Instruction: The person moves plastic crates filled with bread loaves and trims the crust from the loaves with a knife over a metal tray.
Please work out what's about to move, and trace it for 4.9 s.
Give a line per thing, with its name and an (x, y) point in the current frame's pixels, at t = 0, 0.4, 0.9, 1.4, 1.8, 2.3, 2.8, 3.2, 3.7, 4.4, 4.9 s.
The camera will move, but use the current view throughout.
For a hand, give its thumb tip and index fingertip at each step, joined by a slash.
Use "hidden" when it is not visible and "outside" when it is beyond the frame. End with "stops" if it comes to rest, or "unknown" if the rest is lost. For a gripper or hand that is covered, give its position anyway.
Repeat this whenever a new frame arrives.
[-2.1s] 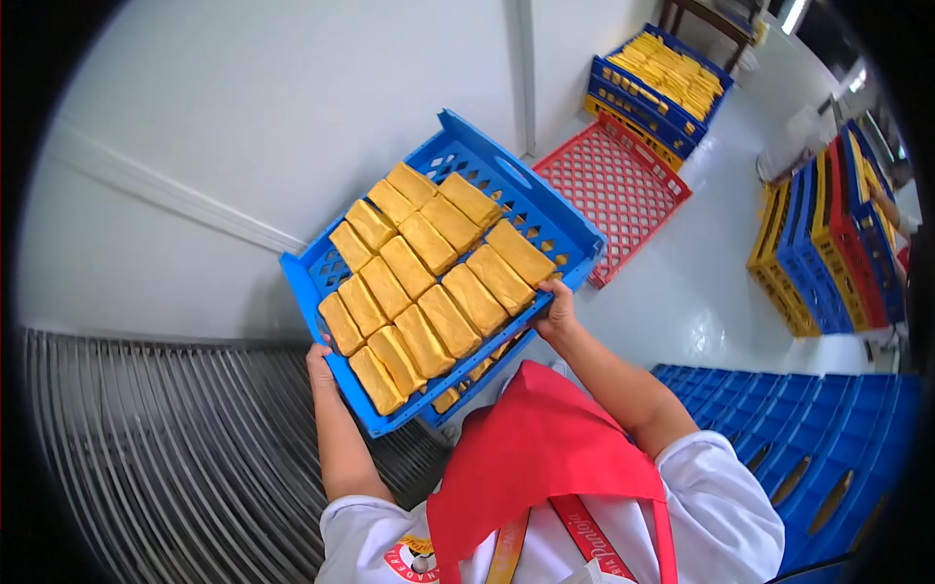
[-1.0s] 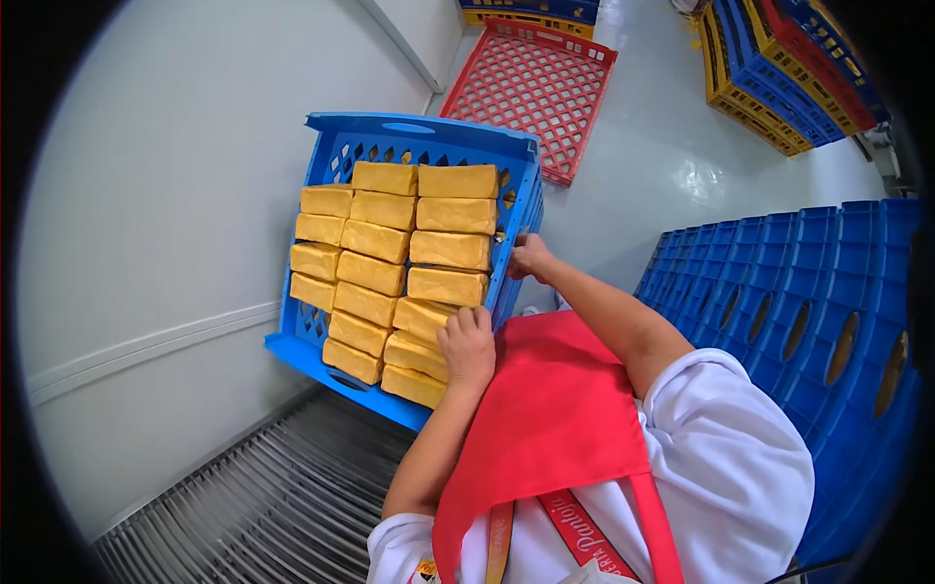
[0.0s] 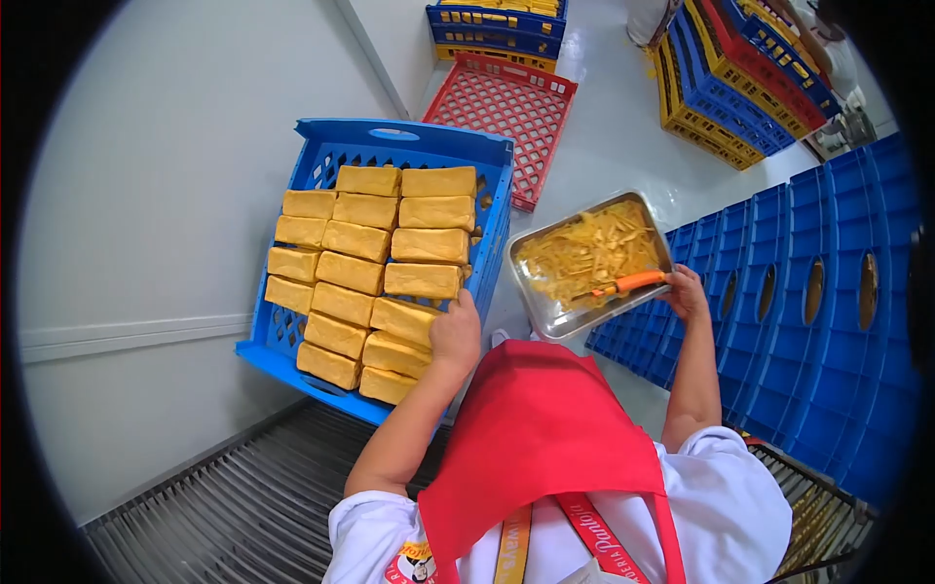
blue plastic crate of loaves: (380, 267) (386, 269) (403, 270) stops
metal tray of crust trimmings: (590, 263) (484, 241) (405, 320) stops
tall stack of blue crates: (789, 292) (789, 292) (789, 292) (789, 292) (830, 363) (800, 352) (782, 331) (774, 334) (776, 352) (837, 346) (850, 296)
left hand: (464, 315)/(460, 300) (475, 400)/(464, 376) (530, 400)/(534, 368) (748, 475)/(787, 425) (789, 424)/(810, 395) (807, 300)/(798, 235) (569, 486)/(564, 483) (585, 516)/(597, 509) (607, 520)/(604, 515) (799, 348)/(800, 299) (828, 306)/(826, 251)
right hand: (667, 275)/(659, 267) (584, 245)/(577, 237) (495, 333)/(494, 329) (767, 517)/(760, 502) (790, 496)/(786, 491) (847, 464)/(854, 464) (865, 426)/(869, 427) (871, 428)/(874, 429) (868, 437)/(870, 438) (860, 457)/(859, 456) (858, 473)/(858, 467)

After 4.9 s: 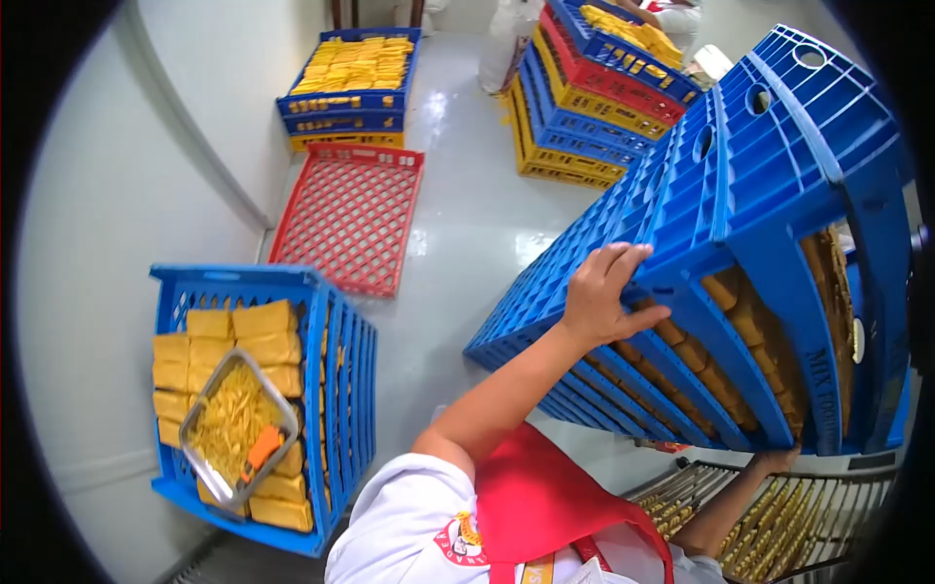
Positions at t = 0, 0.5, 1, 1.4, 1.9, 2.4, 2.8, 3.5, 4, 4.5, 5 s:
orange-handled knife: (259, 456) (259, 456) (259, 456) (259, 456) (259, 456) (259, 456) (259, 456) (259, 456) (259, 456) (259, 456) (240, 431)
tall stack of blue crates: (716, 277) (717, 293) (725, 268) (726, 280) (754, 334) (748, 414) (748, 439) (737, 419) (632, 364) stops
yellow bread loaf: (280, 512) (280, 512) (280, 512) (280, 512) (280, 512) (280, 512) (280, 512) (280, 512) (280, 512) (280, 512) (250, 484)
left hand: (666, 311)/(644, 246) (595, 235)/(596, 194) (528, 144)/(526, 135) (537, 208)/(522, 191) (575, 256)/(563, 246) (605, 258)/(606, 249) (701, 301)/(697, 293) (680, 367)/(687, 321) (439, 355)/(444, 325) (301, 400)/(289, 391) (249, 484)/(242, 496)
right hand: (801, 442)/(799, 434) (773, 440)/(780, 438) (779, 441)/(779, 442) (787, 423)/(777, 420) (768, 469)/(749, 457) (696, 576)/(696, 550) (728, 572)/(731, 554) (603, 489)/(602, 489) (553, 302)/(554, 308) (340, 318)/(339, 316) (231, 432)/(226, 422)

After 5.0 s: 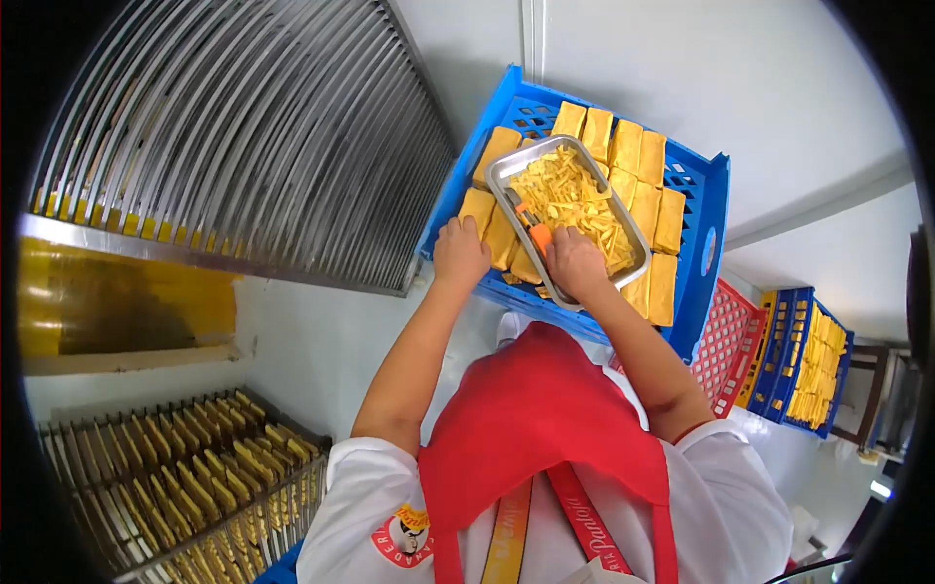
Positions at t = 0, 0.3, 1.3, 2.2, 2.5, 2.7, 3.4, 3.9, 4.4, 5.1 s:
orange-handled knife: (535, 229) (551, 238) (615, 221) (598, 246) (625, 230) (620, 224) (616, 254) (625, 229) (621, 227) (650, 235)
yellow bread loaf: (473, 215) (475, 213) (571, 202) (561, 179) (568, 199) (580, 212) (575, 201) (571, 210) (578, 225) (511, 164)
left hand: (483, 245)/(469, 228) (482, 239)/(461, 207) (566, 163)/(582, 179) (567, 181)/(557, 166) (566, 214)/(569, 173) (578, 226)/(587, 186) (577, 218)/(580, 183) (562, 210)/(583, 190) (585, 212)/(599, 203) (518, 195)/(493, 139)
right hand: (546, 252)/(558, 247) (556, 251)/(568, 242) (610, 213)/(621, 220) (580, 247)/(603, 255) (616, 222)/(624, 242) (617, 212)/(622, 230) (615, 212)/(601, 260) (602, 242)/(625, 239) (596, 245)/(625, 240) (630, 245)/(650, 235)

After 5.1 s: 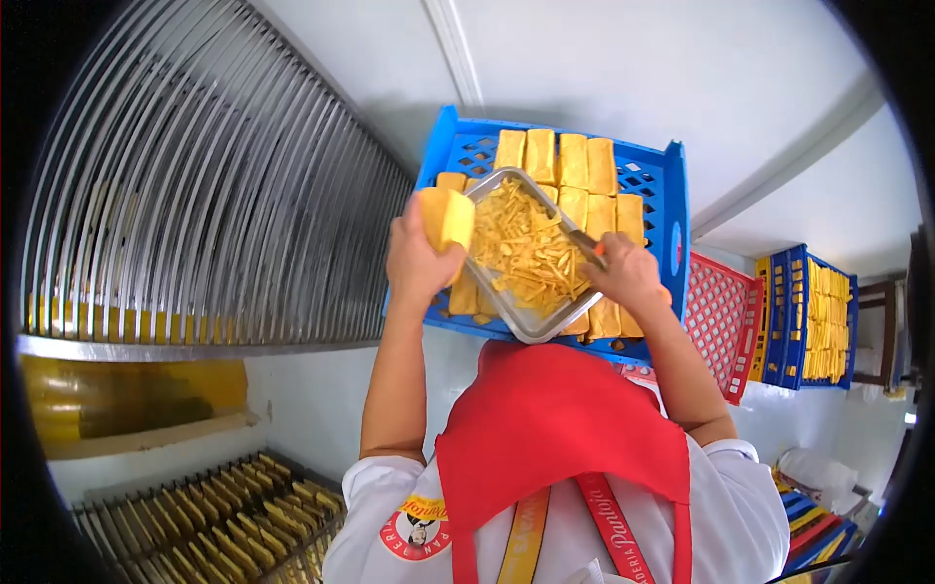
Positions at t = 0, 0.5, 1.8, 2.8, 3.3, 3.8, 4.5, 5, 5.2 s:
metal tray of crust trimmings: (527, 254) (565, 264) (575, 261) (575, 261) (575, 261) (575, 261) (572, 265) (585, 271) (587, 270)
orange-handled knife: (602, 254) (637, 269) (586, 283) (602, 285) (594, 270) (587, 283) (626, 324) (635, 339) (637, 335)
yellow bread loaf: (444, 220) (431, 266) (430, 274) stops
yellow bread loaf: (463, 292) (463, 292) (557, 257) (554, 238) (546, 252) (533, 246) (473, 270) stops
left hand: (458, 249)/(423, 199) (453, 283)/(437, 259) (554, 266)/(548, 231) (548, 253)/(543, 218) (525, 215)/(544, 227) (516, 215)/(518, 224) (476, 226)/(452, 206) (492, 221)/(455, 177) (488, 215)/(441, 170)
right hand: (582, 270)/(603, 254) (641, 280)/(647, 272) (572, 263)/(569, 288) (573, 272)/(591, 298) (555, 298)/(590, 277) (543, 295)/(579, 290) (596, 340)/(611, 324) (600, 346)/(620, 336) (602, 331)/(621, 331)

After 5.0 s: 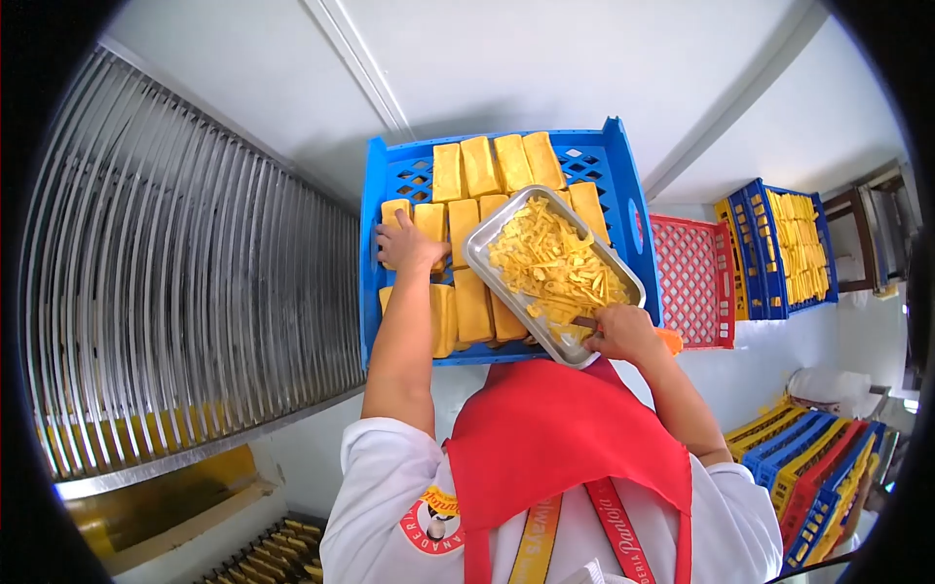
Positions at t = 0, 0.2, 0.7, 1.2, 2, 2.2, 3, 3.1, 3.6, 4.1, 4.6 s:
orange-handled knife: (621, 330) (622, 326) (565, 265) (569, 288) (576, 302) (577, 307) (586, 284) (585, 280) (586, 279) (587, 281) (579, 286)
pair of yellow bread loaves: (413, 232) (411, 230) (519, 293) (522, 300) (531, 277) (534, 280) (524, 276) (526, 277) (532, 272) (510, 255) (521, 254)
left hand: (447, 248)/(399, 212) (443, 244)/(383, 209) (514, 332)/(480, 241) (515, 337)/(500, 252) (522, 312)/(505, 225) (523, 310)/(513, 230) (505, 245)/(541, 242) (506, 244)/(543, 243) (512, 239)/(547, 240) (476, 226)/(519, 225) (479, 241)/(523, 225)
right hand: (588, 346)/(605, 331) (587, 332)/(605, 326) (559, 258)/(569, 273) (544, 278)/(552, 291) (550, 297)/(567, 309) (552, 294)/(571, 325) (564, 283)/(585, 286) (564, 279)/(584, 282) (551, 281)/(580, 283) (565, 277)/(587, 282) (550, 270)/(563, 289)

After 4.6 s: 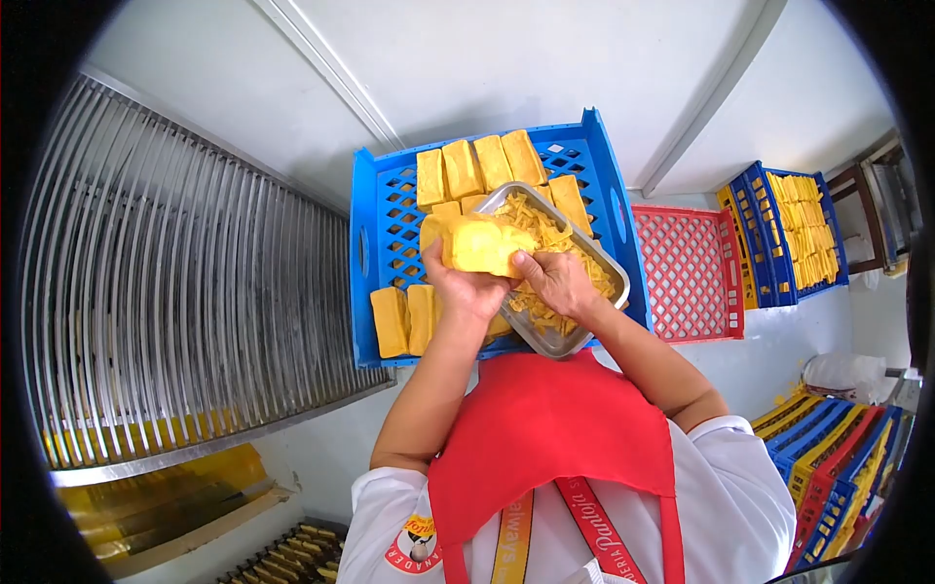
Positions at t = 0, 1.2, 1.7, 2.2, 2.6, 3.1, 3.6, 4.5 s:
metal tray of crust trimmings: (541, 269) (539, 267) (558, 265) stops
orange-handled knife: (548, 274) (610, 310) (622, 319) (615, 324) (626, 331) (563, 265) (552, 281) (561, 280)
pair of yellow bread loaves: (482, 245) (399, 247) stops
pair of yellow bread loaves: (460, 206) (460, 206) (460, 206) (447, 222) (442, 213) (485, 247) (492, 261) (528, 294)
left hand: (441, 236)/(486, 218) (431, 257)/(391, 225) (476, 247)/(443, 225) (483, 234)/(439, 208) (472, 228)/(406, 200) (491, 290)/(431, 213) (503, 292)/(444, 235) (517, 316)/(492, 248)
right hand: (515, 260)/(534, 279) (580, 309)/(597, 300) (588, 325)/(609, 315) (584, 329)/(606, 318) (593, 298)/(604, 313) (553, 260)/(566, 274) (531, 273)/(544, 289) (535, 270)/(548, 284)

